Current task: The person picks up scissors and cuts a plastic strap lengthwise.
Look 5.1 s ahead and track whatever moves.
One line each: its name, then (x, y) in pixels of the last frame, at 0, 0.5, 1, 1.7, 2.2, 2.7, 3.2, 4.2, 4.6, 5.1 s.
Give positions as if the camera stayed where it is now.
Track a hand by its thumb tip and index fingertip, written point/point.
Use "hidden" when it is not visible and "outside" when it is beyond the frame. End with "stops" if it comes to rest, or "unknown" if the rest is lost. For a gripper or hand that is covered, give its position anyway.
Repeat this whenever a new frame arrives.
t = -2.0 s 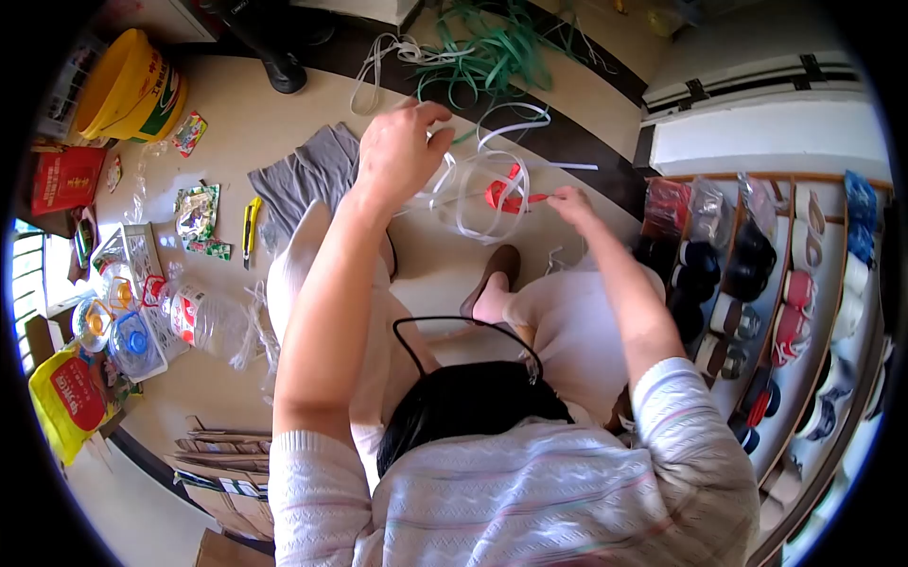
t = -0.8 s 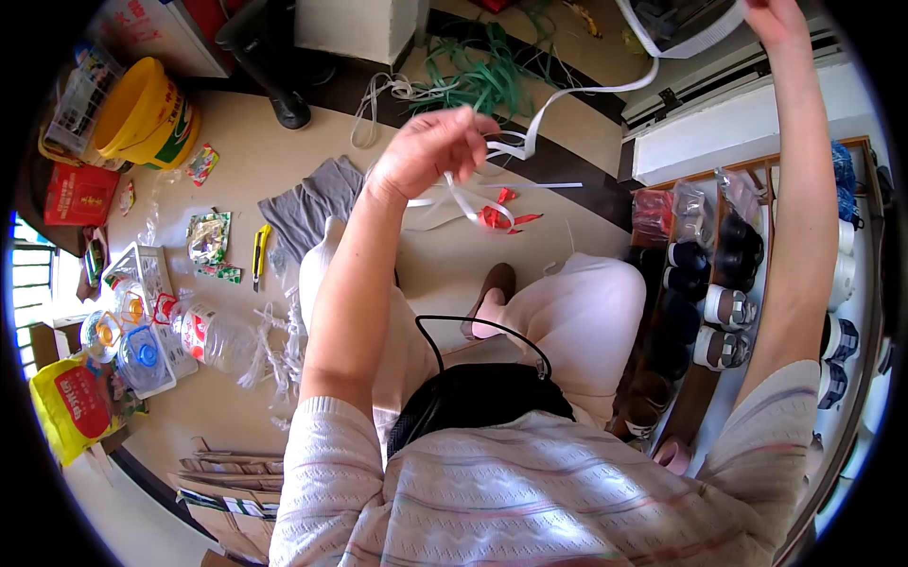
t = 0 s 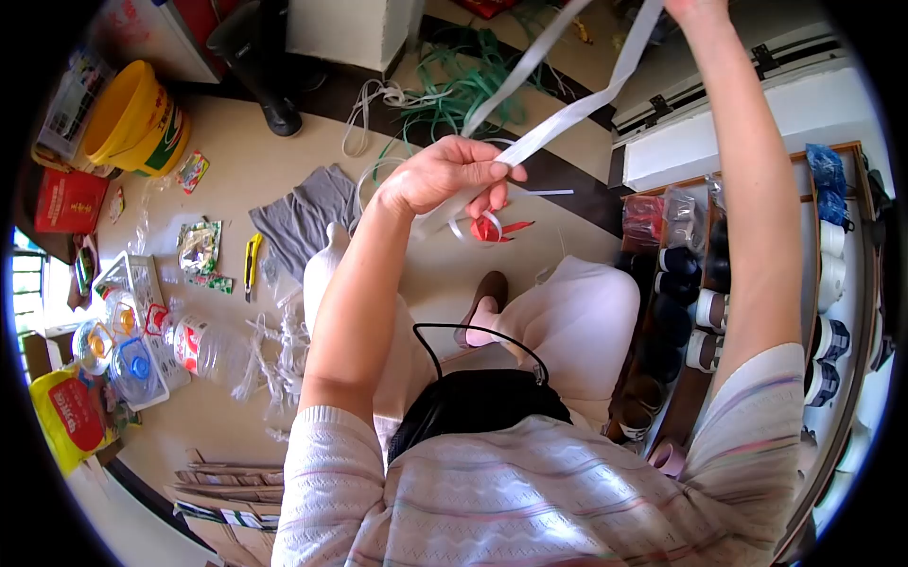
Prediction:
white plastic strap: (546, 130) (546, 120) (536, 179) (492, 98) (487, 107) (498, 107) (500, 110) (502, 111) (501, 116) (501, 105)
red-handled scissors: (757, 388) (757, 388) (727, 364) (646, 305) (555, 258) (559, 258) (556, 267) (550, 265) (553, 266) (558, 281)
left hand: (504, 170)/(520, 179) (505, 170)/(509, 170) (537, 153)/(539, 144) (529, 145)/(532, 144) (521, 153)/(519, 155) (530, 158)/(528, 158) (528, 159)/(526, 164) (531, 161)/(523, 172) (532, 165)/(525, 176) (524, 151)/(515, 164)
right hand: outside (637, 86)/(633, 102) (767, 363)/(777, 354) (642, 290)/(629, 286) (544, 245)/(535, 242) (548, 247)/(538, 243) (534, 257)/(536, 260) (541, 249)/(529, 254) (537, 249)/(533, 261) (543, 271)/(539, 275)

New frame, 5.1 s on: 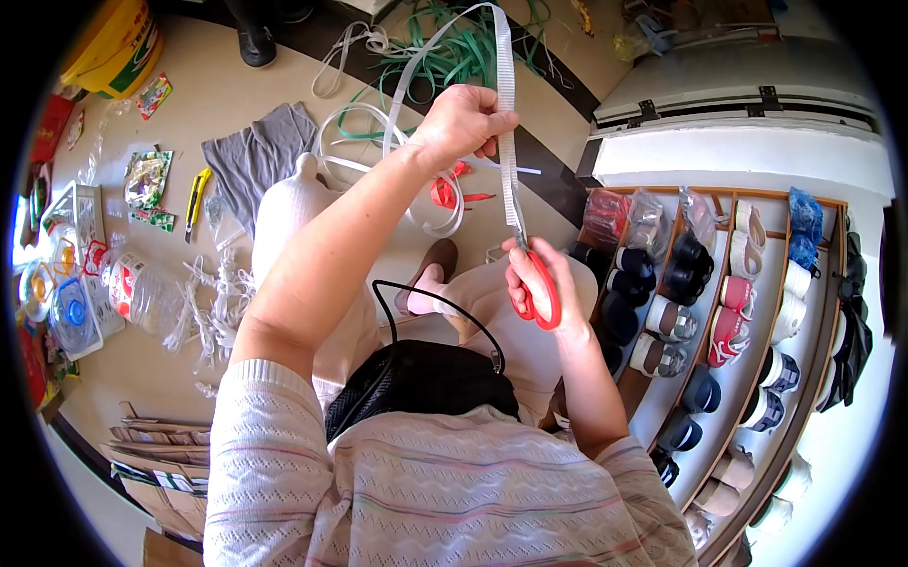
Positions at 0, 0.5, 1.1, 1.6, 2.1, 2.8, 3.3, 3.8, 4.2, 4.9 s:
white plastic strap: (505, 64) (507, 72) (529, 74) (514, 83) (505, 81) (506, 82) (509, 84) (511, 93) (509, 97) (511, 142)
red-handled scissors: (529, 264) (530, 252) (538, 252) (536, 243) (531, 241) (532, 237) (528, 235) (527, 234) (530, 235) (524, 239)
left hand: (518, 118)/(504, 129) (520, 126)/(509, 137) (523, 138)/(509, 139) (531, 139)/(520, 150) (522, 122)/(512, 130) (525, 127)/(515, 135) (520, 119)/(510, 127) (520, 127)/(512, 132) (517, 123)/(508, 128) (513, 112)/(504, 121)
right hand: (513, 249)/(506, 252) (520, 238)/(507, 238) (526, 241)/(515, 246) (529, 228)/(517, 233) (517, 227)/(509, 230) (516, 220)/(514, 239) (514, 217)/(507, 230) (509, 213)/(505, 228) (512, 217)/(505, 225) (501, 228)/(501, 235)

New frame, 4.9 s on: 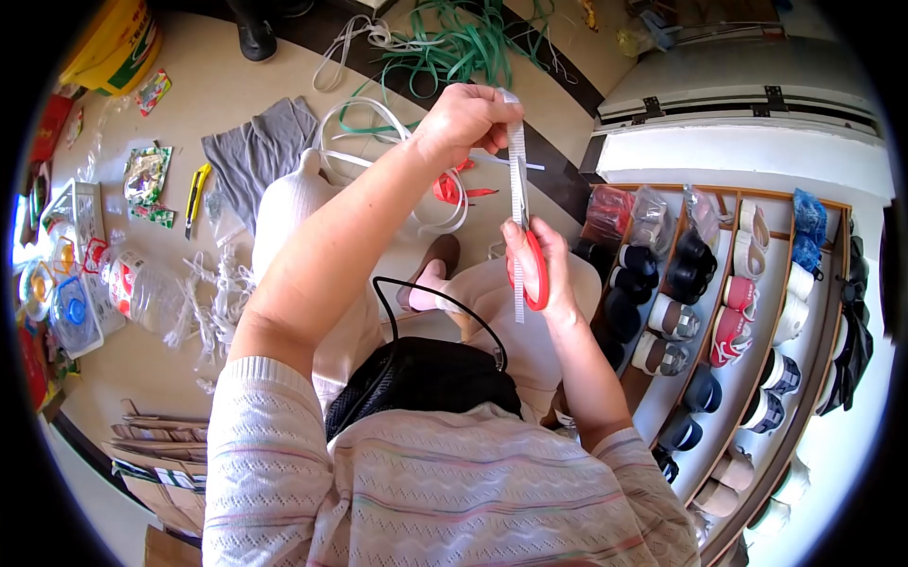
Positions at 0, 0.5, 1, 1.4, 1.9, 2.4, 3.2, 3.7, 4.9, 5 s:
white plastic strap: (516, 139) (515, 111) (507, 89) (507, 88) (502, 82) (506, 80) (501, 74) (495, 64) stops
red-handled scissors: (529, 238) (534, 234) (534, 239) (534, 231) (538, 234) (539, 229) (541, 226) (539, 223) (535, 220) (536, 216)
left hand: (519, 109)/(510, 117) (526, 125)/(515, 133) (523, 114)/(515, 118) (526, 123)/(516, 129) (524, 122)/(521, 123) (528, 127)/(523, 130) (529, 120)/(523, 124) (521, 100)/(519, 113) (518, 97)/(514, 109) (525, 110)/(521, 120)
right hand: (506, 227)/(505, 233) (512, 217)/(516, 231) (511, 224)/(512, 238) (512, 218)/(513, 232) (516, 220)/(513, 223) (518, 214)/(518, 229) (524, 212)/(519, 222) (519, 210)/(516, 220) (516, 201)/(514, 219) (519, 196)/(513, 211)

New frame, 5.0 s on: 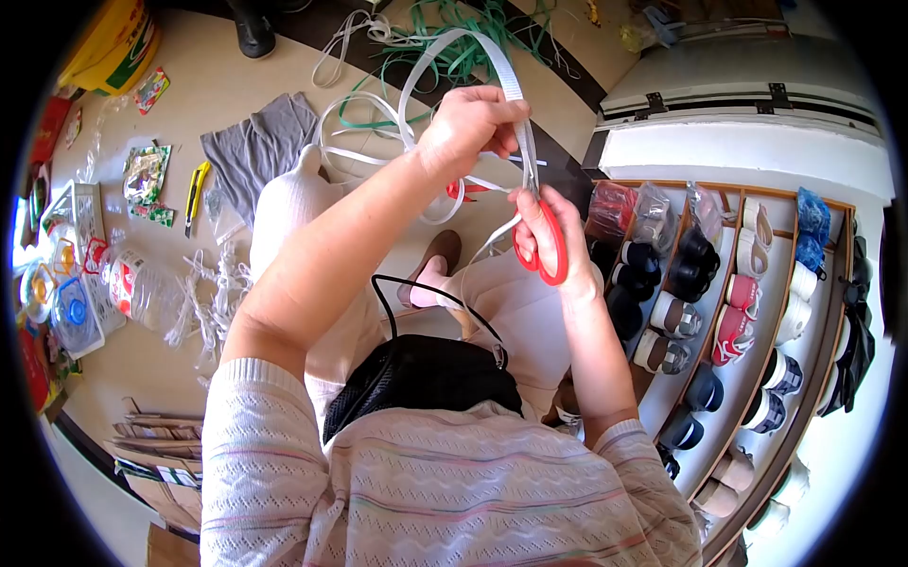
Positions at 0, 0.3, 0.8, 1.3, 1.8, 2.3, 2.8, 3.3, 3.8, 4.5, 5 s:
left hand: (526, 106)/(522, 116) (516, 88)/(514, 99) (519, 90)/(508, 99) (520, 90)/(516, 99) (521, 96)/(513, 106) (522, 95)/(516, 104) (515, 83)/(506, 94) (528, 98)/(518, 108) (516, 77)/(507, 90) (511, 81)/(508, 90) (520, 90)/(513, 100)
right hand: (520, 194)/(514, 209) (510, 198)/(505, 210) (514, 196)/(507, 207) (515, 188)/(515, 214) (517, 187)/(514, 203) (515, 188)/(509, 206) (509, 197)/(501, 210) (513, 191)/(505, 205) (509, 194)/(502, 205) stops

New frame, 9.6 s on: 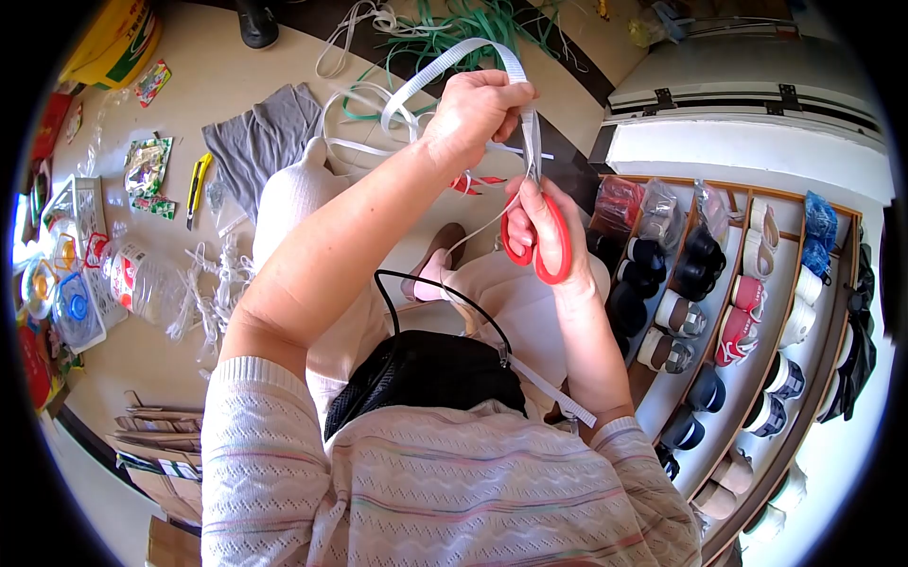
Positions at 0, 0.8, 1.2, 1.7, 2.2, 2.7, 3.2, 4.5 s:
white plastic strap: (504, 52) (507, 45) (503, 62) (508, 60) (500, 59) (510, 67) (502, 63) (486, 63)
left hand: (534, 87)/(535, 97) (537, 86)/(541, 97) (527, 82)/(524, 92) (539, 96)/(538, 108) (526, 81)/(532, 93) (538, 96)/(542, 110) (531, 91)/(538, 104) (518, 78)/(530, 99)

